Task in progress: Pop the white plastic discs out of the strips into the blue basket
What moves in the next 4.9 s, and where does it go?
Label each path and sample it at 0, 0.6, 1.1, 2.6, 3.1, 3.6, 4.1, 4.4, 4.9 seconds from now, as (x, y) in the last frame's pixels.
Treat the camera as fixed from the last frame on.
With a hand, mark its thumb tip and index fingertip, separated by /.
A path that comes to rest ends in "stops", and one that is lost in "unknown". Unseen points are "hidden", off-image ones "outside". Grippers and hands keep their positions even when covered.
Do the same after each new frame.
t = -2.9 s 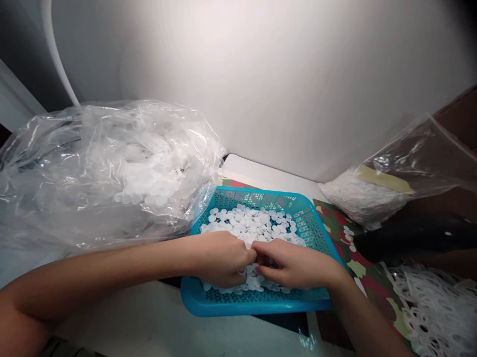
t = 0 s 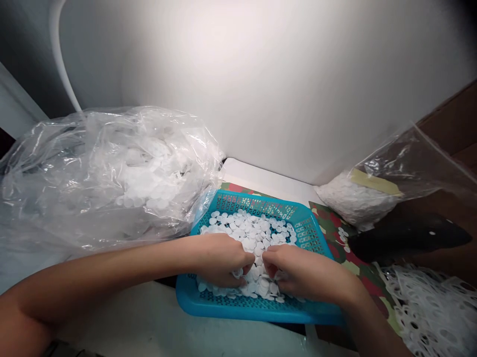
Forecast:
right hand: (286, 279)/(275, 279) (276, 264)/(261, 255) (274, 277)/(264, 287) (303, 272)/(288, 268) (300, 259)/(289, 259) (279, 229)/(280, 237) (280, 222)/(279, 215) (286, 219)/(280, 221) (300, 218)/(279, 210)

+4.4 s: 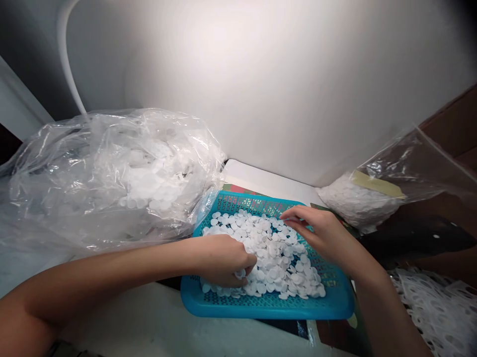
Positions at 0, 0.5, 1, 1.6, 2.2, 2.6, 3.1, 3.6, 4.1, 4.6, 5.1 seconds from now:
right hand: (289, 221)/(282, 223) (302, 220)/(281, 211) (291, 217)/(283, 211) (305, 294)/(293, 272) (296, 255)/(302, 264) (302, 288)/(291, 282) (309, 258)/(302, 262) (289, 279)/(284, 280) (279, 285)/(264, 262) (301, 256)/(286, 266) (290, 283)/(260, 244)

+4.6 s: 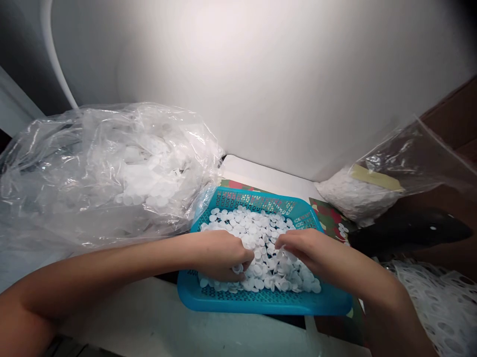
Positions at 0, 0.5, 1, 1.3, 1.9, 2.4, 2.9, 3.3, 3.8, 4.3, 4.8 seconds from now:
right hand: (298, 249)/(284, 259) (287, 276)/(258, 239) (285, 261)/(274, 263) (284, 241)/(288, 252) (285, 232)/(273, 226) (282, 234)/(290, 238) (278, 233)/(305, 238) (280, 224)/(300, 235) (285, 221)/(274, 222) (283, 241)/(279, 246) (288, 230)/(269, 216)

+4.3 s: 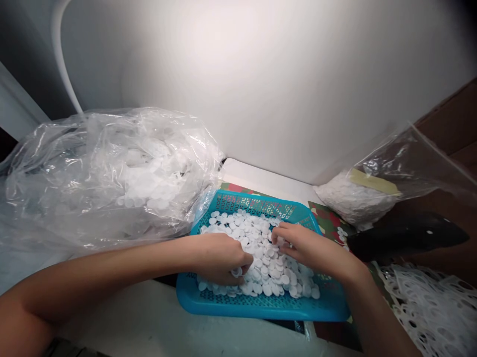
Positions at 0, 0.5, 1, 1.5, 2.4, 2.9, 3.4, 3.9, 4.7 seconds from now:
right hand: (282, 245)/(278, 249) (287, 234)/(269, 219) (274, 253)/(270, 250) (286, 229)/(270, 217) (281, 253)/(266, 237) (287, 232)/(269, 231) (279, 253)/(269, 257) (297, 237)/(267, 228) (274, 273)/(255, 245)

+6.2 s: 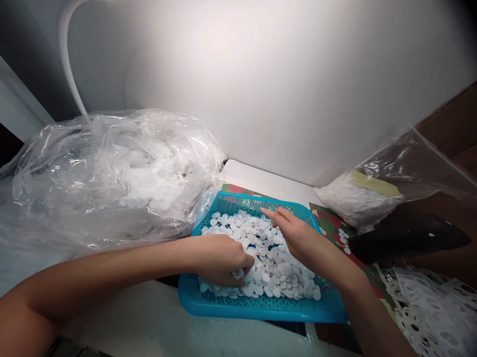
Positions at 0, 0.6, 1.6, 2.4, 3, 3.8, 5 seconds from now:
left hand: (243, 282)/(240, 274) (242, 282)/(240, 274) (242, 282)/(240, 273) (242, 283)/(239, 272) (242, 284)/(239, 273) (238, 289)/(230, 283) (241, 291)/(229, 283)
right hand: (287, 231)/(262, 212) (266, 236)/(270, 236) (265, 249)/(260, 240) (270, 247)/(272, 250) (282, 237)/(268, 240) (261, 278)/(249, 281) (265, 281)/(259, 283)

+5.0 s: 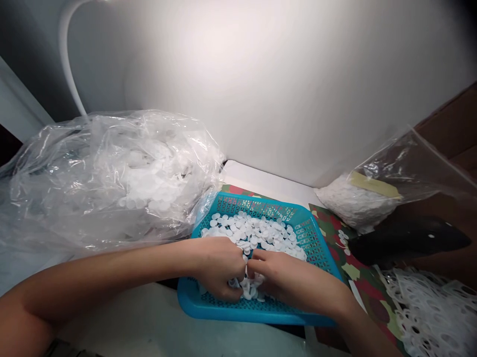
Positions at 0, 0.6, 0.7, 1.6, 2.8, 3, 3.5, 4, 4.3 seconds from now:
right hand: (265, 283)/(258, 284) (252, 259)/(259, 263) (252, 258)/(258, 263) (263, 255)/(245, 246) (266, 250)/(257, 252) (268, 239)/(251, 235) (264, 256)/(255, 255) (271, 243)/(261, 242) (273, 257)/(259, 251)

